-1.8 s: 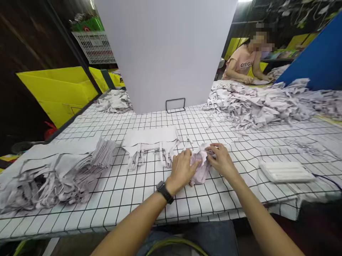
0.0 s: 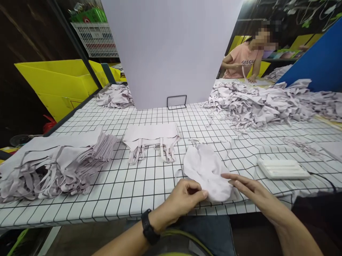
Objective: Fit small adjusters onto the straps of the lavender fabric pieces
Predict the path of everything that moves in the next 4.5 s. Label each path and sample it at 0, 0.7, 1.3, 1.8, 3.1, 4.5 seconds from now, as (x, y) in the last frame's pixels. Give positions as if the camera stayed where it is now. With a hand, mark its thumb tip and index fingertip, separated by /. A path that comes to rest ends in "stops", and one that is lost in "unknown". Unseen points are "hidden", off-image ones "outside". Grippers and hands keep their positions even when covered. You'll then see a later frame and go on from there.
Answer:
lavender fabric piece with straps: (207, 171) (212, 184) (240, 182) (224, 167) (214, 135) (210, 186)
left hand: (213, 192)/(200, 203) (204, 168)/(203, 174) (206, 162)/(203, 163) (204, 148)/(197, 152) (230, 108)/(230, 90) (246, 175)/(244, 175)
right hand: (232, 181)/(224, 176) (226, 187)/(220, 181) (281, 167)/(282, 166) (261, 153)/(260, 151) (236, 145)/(230, 148) (228, 200)/(215, 179)

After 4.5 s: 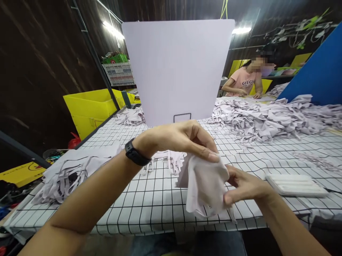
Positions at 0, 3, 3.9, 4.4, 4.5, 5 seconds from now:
lavender fabric piece with straps: (206, 185) (229, 178) (205, 173) (212, 175) (210, 176) (220, 170)
small orange-handled tool: hidden hidden hidden outside outside (280, 240)
left hand: (223, 168)/(223, 170) (223, 181)/(227, 177) (250, 201)/(256, 193) (250, 199)/(257, 193) (248, 195)/(255, 189) (232, 192)/(231, 188)
right hand: (223, 200)/(215, 186) (281, 199)/(280, 203) outside outside outside (257, 205)/(250, 203)

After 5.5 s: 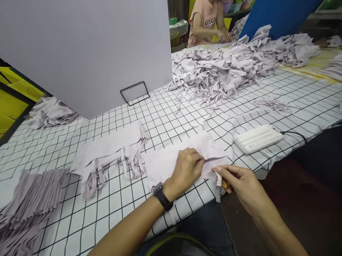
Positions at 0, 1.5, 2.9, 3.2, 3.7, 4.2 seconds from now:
lavender fabric piece with straps: (179, 153) (187, 165) (183, 172) (186, 165) (187, 160) (184, 158)
small orange-handled tool: (225, 184) hidden hidden (196, 220) (193, 205) (187, 192)
left hand: (203, 160)/(206, 163) (174, 193)/(178, 186) (167, 196)/(167, 185) (174, 181)/(173, 180) (177, 176)/(176, 179) (178, 175)/(178, 179)
right hand: (213, 166)/(214, 175) (177, 224)/(177, 223) (199, 244)/(196, 231) (183, 207)/(187, 201) (181, 186)/(188, 197) (177, 175)/(182, 184)

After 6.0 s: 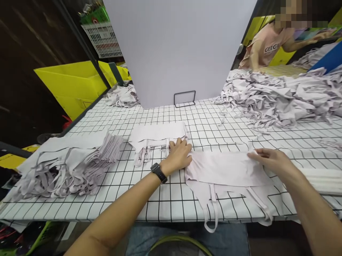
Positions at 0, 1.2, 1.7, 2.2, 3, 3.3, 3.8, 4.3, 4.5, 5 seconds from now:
lavender fabric piece with straps: (224, 173) (273, 143) (234, 134) (194, 189) (166, 139) (163, 137) (153, 132) (157, 134) stops
lavender fabric piece with straps: hidden hidden hidden hidden hidden hidden hidden (238, 111) (228, 126) (235, 132)
bunch of crumpled lavender fabric pieces: (270, 103) (270, 103) (270, 103) (270, 103) (270, 103) (270, 103) (288, 94) (269, 104) (263, 109) (268, 115)
left hand: (189, 155)/(189, 155) (182, 126)/(179, 112) (137, 117)/(134, 97) (45, 172)/(44, 175) (133, 130)/(137, 125) (142, 126)/(147, 124) (178, 133)/(184, 136) unknown
right hand: (247, 153)/(253, 156) outside outside (262, 192)/(260, 161) (179, 123)/(180, 121) (183, 122)/(183, 120) (249, 96)/(256, 91) (239, 118)/(236, 115) (233, 135)/(225, 130) (241, 131)/(236, 125)

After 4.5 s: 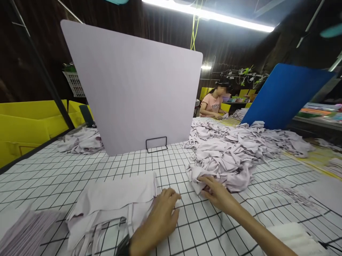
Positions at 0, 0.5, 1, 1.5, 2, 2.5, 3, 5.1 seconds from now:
lavender fabric piece with straps: (199, 178) (206, 184) (182, 222) (189, 248) (191, 246) (213, 251) outside outside
bunch of crumpled lavender fabric pieces: (222, 162) (228, 170) stops
left hand: (175, 208)/(182, 202) (193, 190)/(199, 186) (166, 210)/(179, 200) (177, 230)/(182, 209) outside outside unknown
right hand: (205, 189)/(197, 183) (211, 183)/(206, 174) outside (226, 225)/(230, 229) (200, 255)/outside (249, 244)/(244, 233) outside/(249, 221) (292, 252)/outside

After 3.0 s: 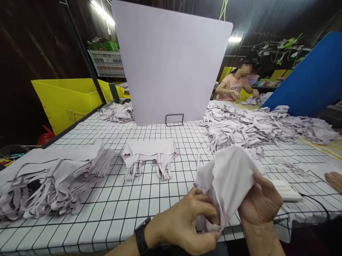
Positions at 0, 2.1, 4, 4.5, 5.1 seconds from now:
lavender fabric piece with straps: (227, 185) (212, 182) (230, 125) hidden (208, 202)
left hand: (218, 238)/(213, 230) (181, 155)/(178, 160) (166, 111)/(154, 118) (125, 143)/(99, 153) (174, 178)/(172, 185)
right hand: (251, 170)/(244, 158) (263, 157)/(261, 170) (301, 109)/(302, 112) unknown

